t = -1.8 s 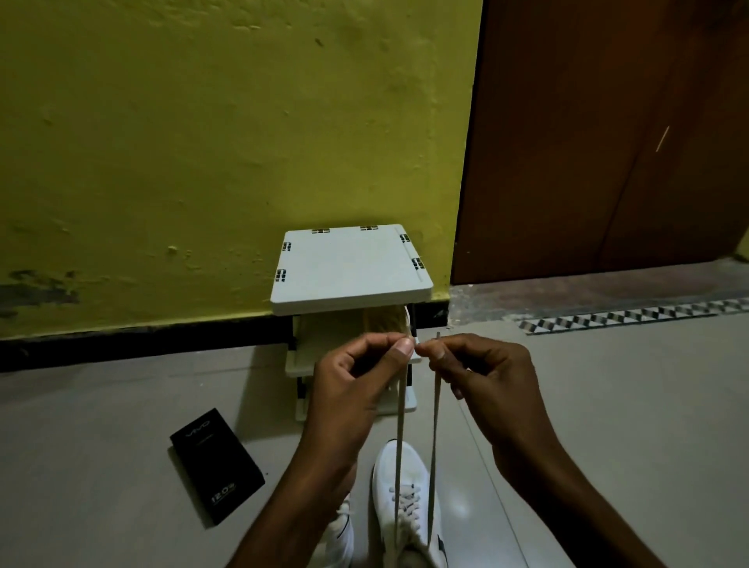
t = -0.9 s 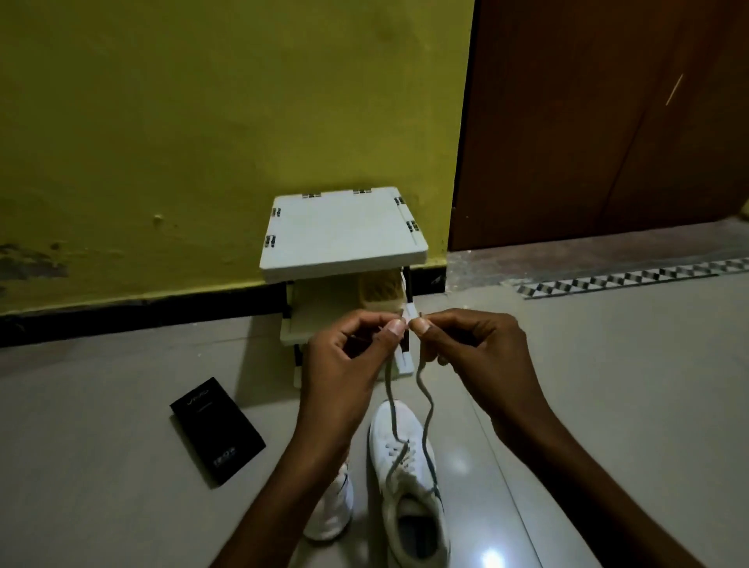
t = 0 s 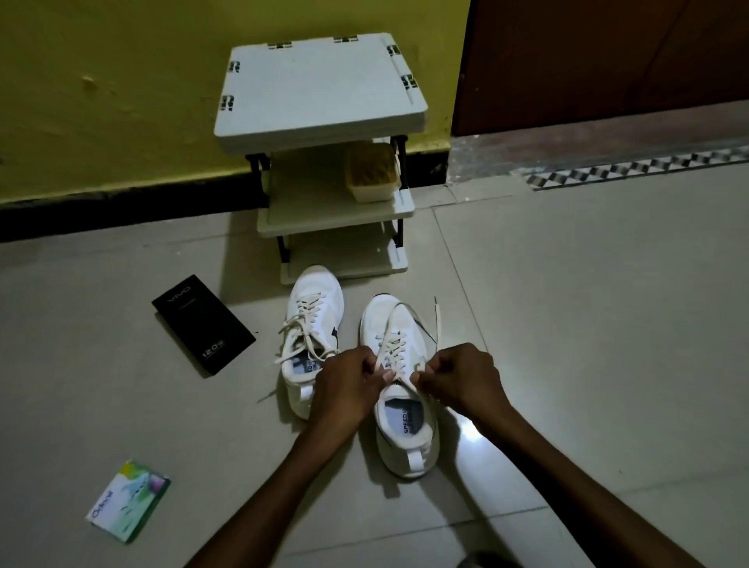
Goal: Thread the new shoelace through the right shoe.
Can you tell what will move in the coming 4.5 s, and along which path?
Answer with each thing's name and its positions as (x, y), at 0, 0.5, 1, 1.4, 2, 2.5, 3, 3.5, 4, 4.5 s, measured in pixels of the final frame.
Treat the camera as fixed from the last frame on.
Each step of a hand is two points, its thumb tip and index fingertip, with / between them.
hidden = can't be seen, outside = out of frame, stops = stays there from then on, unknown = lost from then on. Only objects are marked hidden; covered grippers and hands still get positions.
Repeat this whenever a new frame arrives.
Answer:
off-white shoelace: (398, 361) (392, 349) (385, 337) (395, 353) (403, 348) (394, 349) (389, 347) (390, 361) stops
left hand: (392, 368)/(373, 379) (382, 345)/(380, 358) (386, 309)/(395, 328) (392, 351)/(392, 361) (401, 349)/(405, 353) (394, 330)/(382, 341) (391, 316)/(385, 333) (351, 345)/(343, 338) (384, 369)/(381, 356) (375, 371)/(380, 368)
right hand: (409, 375)/(431, 387) (399, 344)/(401, 368) (376, 352)/(380, 370) (398, 330)/(401, 346) (396, 332)/(400, 343) (397, 330)/(398, 341) (408, 321)/(405, 343) (452, 343)/(462, 361) (388, 378)/(387, 354) (412, 368)/(409, 358)

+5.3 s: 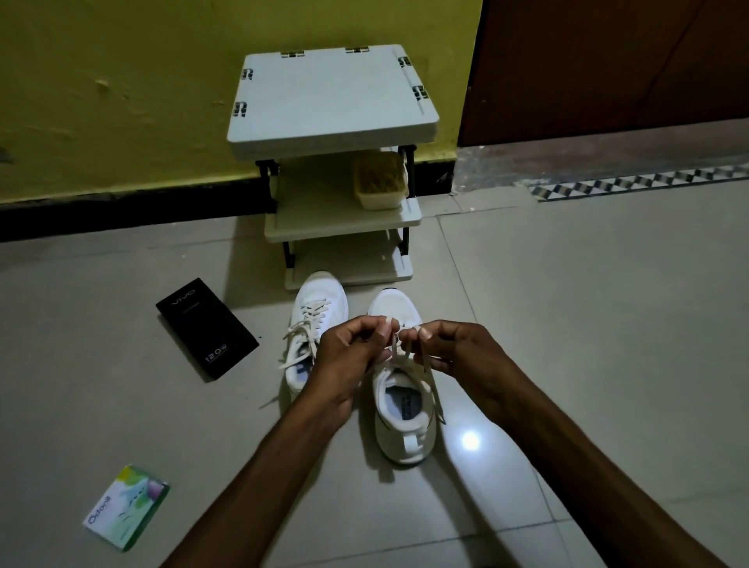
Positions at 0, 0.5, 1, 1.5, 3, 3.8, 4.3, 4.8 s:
off-white shoelace: (403, 349) (409, 339) (414, 339) (402, 341) (398, 359) (401, 351) stops
left hand: (388, 326)/(395, 323) (406, 326)/(404, 315) (407, 345)/(427, 315) (390, 349)/(418, 324) (373, 331)/(362, 329) (386, 320)/(385, 331) (391, 316)/(382, 335) (391, 321)/(384, 338)
right hand: (421, 333)/(405, 337) (418, 319)/(408, 326) (421, 346)/(407, 334) (407, 332)/(425, 316) (440, 384)/(435, 375) (422, 325)/(422, 360) (423, 342)/(431, 373) (424, 343)/(420, 371)

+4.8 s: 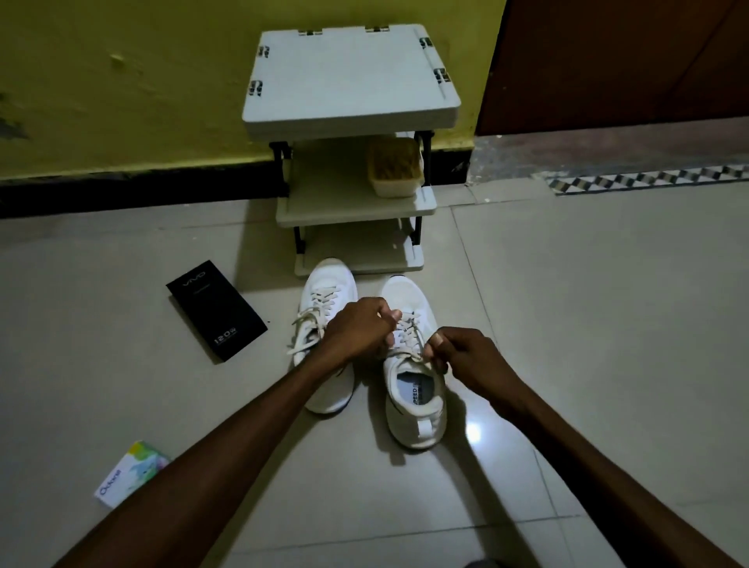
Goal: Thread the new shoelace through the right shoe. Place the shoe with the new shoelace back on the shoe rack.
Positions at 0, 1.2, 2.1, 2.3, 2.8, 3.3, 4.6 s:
white sneaker (right foot): (412, 363) (378, 336) (348, 22) (365, 23) (376, 25) (376, 22) (273, 1)
white sneaker (left foot): (323, 322) (310, 340) (241, 32) (280, 31) (301, 30) (306, 29) (286, 50)
off-white shoelace: (407, 341) outside outside outside outside outside hidden
left hand: (401, 310)/(393, 327) (332, 387)/(338, 360) (276, 67)/outside (303, 38)/outside (320, 27)/outside (324, 28)/outside (133, 463)/(104, 408)
right hand: (434, 334)/(429, 362) (380, 394)/(376, 352) (338, 80)/outside (353, 45)/outside (363, 26)/outside (364, 29)/outside (177, 354)/(202, 296)

